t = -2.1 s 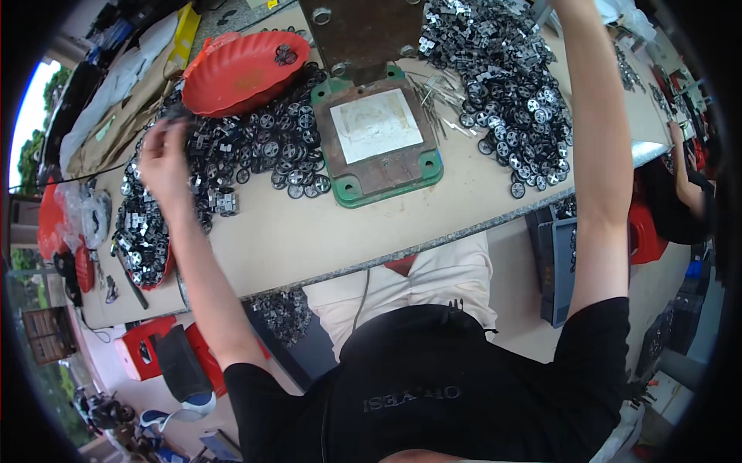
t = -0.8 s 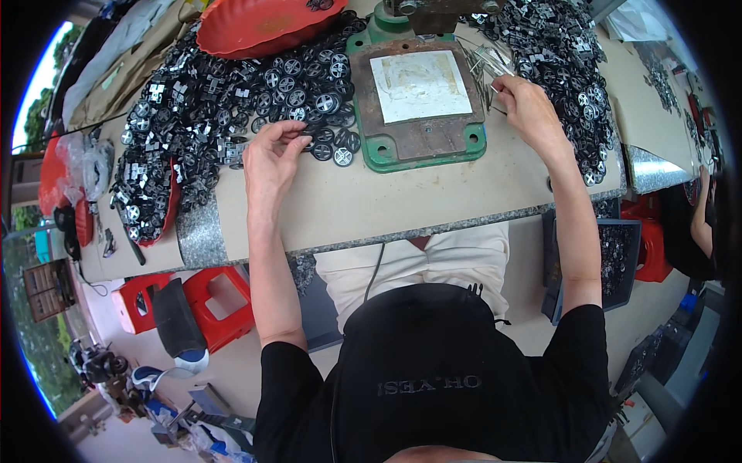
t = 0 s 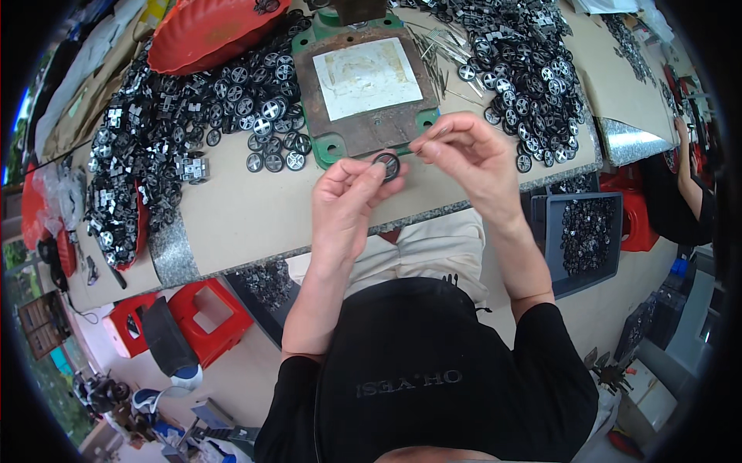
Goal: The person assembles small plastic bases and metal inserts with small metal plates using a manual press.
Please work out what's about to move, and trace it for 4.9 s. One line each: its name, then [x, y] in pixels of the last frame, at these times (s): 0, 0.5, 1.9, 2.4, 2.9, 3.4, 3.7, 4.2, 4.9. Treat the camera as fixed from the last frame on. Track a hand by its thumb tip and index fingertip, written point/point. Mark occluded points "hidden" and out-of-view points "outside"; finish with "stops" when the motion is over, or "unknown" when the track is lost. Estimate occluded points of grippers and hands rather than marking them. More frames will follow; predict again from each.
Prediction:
black and silver toy wheel: [386, 167] [401, 169] [402, 180] [403, 183] [402, 186] [399, 170] [396, 171] stops
thin metal axle: [424, 141] [425, 145] [418, 173] [419, 178] [419, 181] [417, 157] [416, 159] [417, 158] [412, 164]
small gray toy gearbox: hidden hidden hidden [436, 16] [439, 5] [463, 126] [452, 125] [448, 139] [442, 143]
left hand: [372, 168]/[374, 170] [386, 174]/[395, 146] [390, 182]/[401, 161] [393, 187]/[403, 162] [391, 189]/[402, 166] [389, 174]/[395, 150] [391, 175]/[392, 150] [394, 176]/[391, 150] [401, 183]/[389, 157]
right hand: [431, 149]/[429, 130] [425, 154]/[422, 135] [452, 3]/outside [444, 25]/[441, 21] [442, 18]/outside [473, 128]/[459, 114] [460, 138]/[452, 108] [456, 146]/[444, 124] [453, 152]/[440, 128]

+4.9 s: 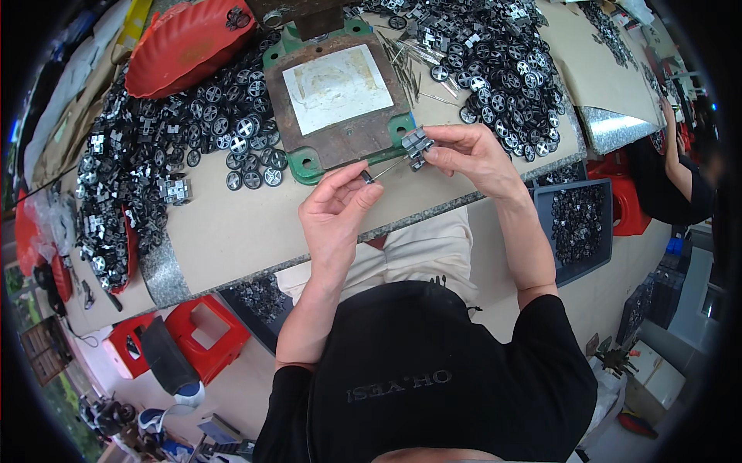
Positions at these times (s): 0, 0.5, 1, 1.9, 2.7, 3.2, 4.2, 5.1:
small gray toy gearbox: [417, 147] [418, 141] [416, 145] [409, 154] [389, 173] [388, 171] [391, 170] [361, 134]
black and silver toy wheel: hidden hidden [439, 72] [439, 72] [439, 72] [440, 72] [413, 156] [361, 119]
left hand: [377, 190]/[364, 165] [376, 188]/[363, 163] [375, 189]/[363, 164] [383, 187]/[370, 161] [370, 184]/[377, 158] [366, 178]/[375, 154] [381, 187]/[377, 158] [355, 144]/[348, 120]
right hand: [429, 155]/[415, 132] [431, 149]/[417, 127] [424, 159]/[411, 135] [409, 171]/[397, 160] [441, 145]/[432, 128] [448, 81]/[438, 61] [421, 168]/[402, 150] [391, 145]/[383, 121]

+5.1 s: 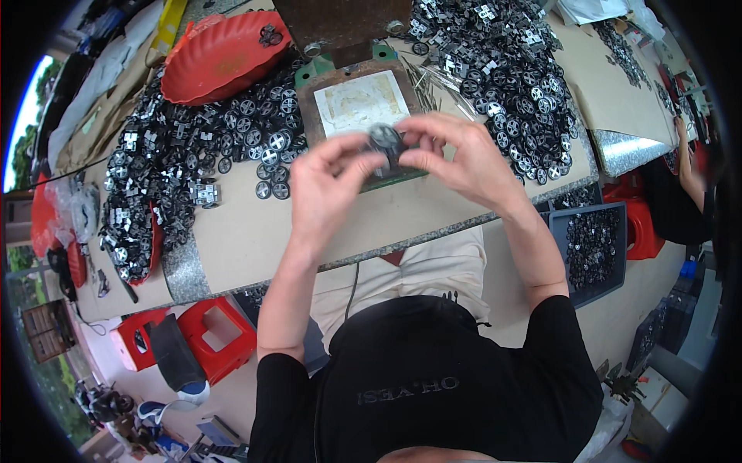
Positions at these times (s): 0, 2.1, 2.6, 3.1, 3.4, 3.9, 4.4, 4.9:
small gray toy gearbox: [384, 150] [120, 142] hidden hidden hidden hidden hidden hidden
black and silver toy wheel: [263, 190] [263, 190] [256, 186] [329, 201] [390, 191] [398, 195] stops
thin metal axle: hidden hidden hidden [448, 90] [430, 154] [408, 184] stops
left hand: [378, 159]/[372, 137] [136, 124]/[121, 121] [265, 193]/[256, 174] [314, 208]/[323, 180] [375, 197]/[387, 171] [387, 198]/[397, 173] stops

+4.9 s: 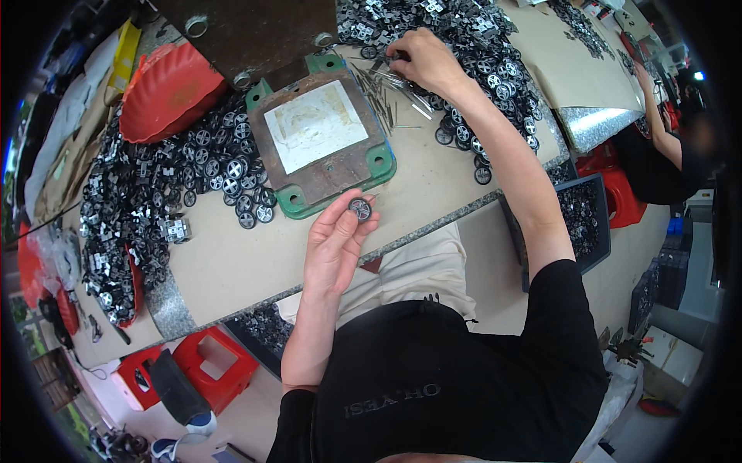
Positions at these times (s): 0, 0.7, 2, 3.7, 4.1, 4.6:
thin metal axle: [372, 199] [387, 195] [383, 199] hidden hidden hidden
small gray toy gearbox: [397, 57] [409, 181] [402, 170] [374, 192] [368, 190] [370, 199]
left hand: [348, 213]/[355, 190] [365, 213]/[360, 188] [373, 219]/[361, 195] [363, 215]/[355, 195] [367, 210]/[359, 186] [350, 212]/[362, 197]
right hand: [396, 66]/[394, 49] [400, 155]/[389, 164] [390, 162]/[389, 168] [385, 197]/[378, 183] [385, 192]/[376, 181] [458, 122]/[455, 102]

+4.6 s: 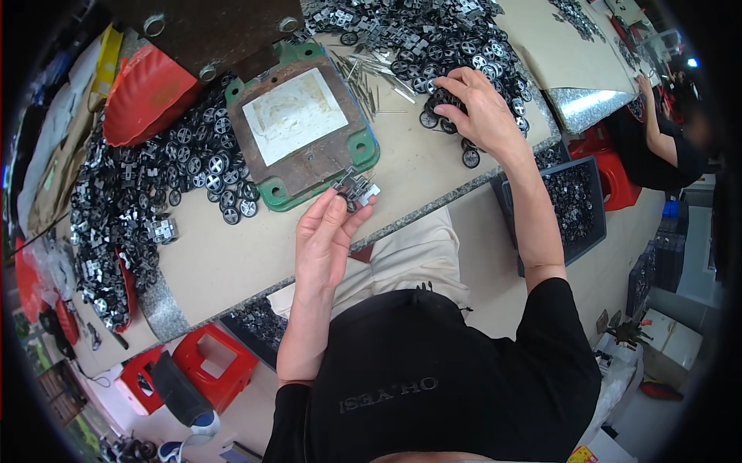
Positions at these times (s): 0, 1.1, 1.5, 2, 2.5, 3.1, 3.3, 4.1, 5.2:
black and silver toy wheel: [347, 201] [354, 200] [355, 201] [357, 200] [356, 198] [355, 201] [351, 197] [289, 107] [303, 111]
small gray toy gearbox: [356, 188] [362, 185] [363, 184] [366, 186] [367, 184] [366, 189] [360, 182] [271, 104] [287, 101]
black and silver toy wheel: [441, 98] [384, 163] [379, 164] [388, 168] [389, 169] [386, 174] [382, 165] [279, 91] [296, 87]
left hand: [336, 201]/[348, 185] [347, 199]/[354, 180] [350, 201]/[354, 180] [350, 199]/[358, 183] [369, 209]/[355, 179] [360, 212]/[352, 186] [353, 197]/[349, 173] [285, 105]/[273, 94] [295, 108]/[278, 98]
right hand: [446, 105]/[443, 85] [396, 163]/[390, 155] [391, 170]/[385, 157] [396, 182]/[376, 151] [389, 168]/[383, 168] [391, 185]/[379, 176] [390, 177]/[378, 164] [379, 124]/[370, 104] unknown

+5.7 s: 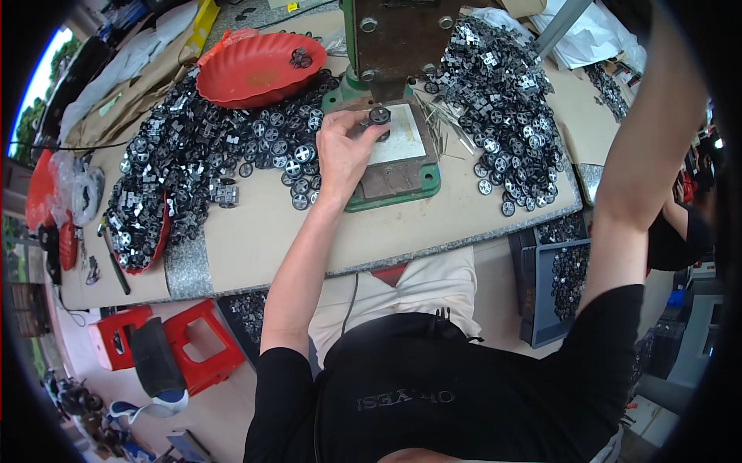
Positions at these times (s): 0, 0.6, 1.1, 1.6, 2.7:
black and silver toy wheel: [381, 134] [333, 159] hidden hidden hidden
small gray toy gearbox: [370, 125] [348, 165] [185, 124] hidden hidden
black and silver toy wheel: [379, 116] [356, 187] hidden hidden hidden
black and silver toy wheel: hidden hidden hidden [258, 161] [394, 223]
left hand: [394, 126]/[382, 113] [349, 171]/[347, 145] [200, 123]/[184, 115] [261, 171]/[257, 163] [382, 221]/[394, 203]

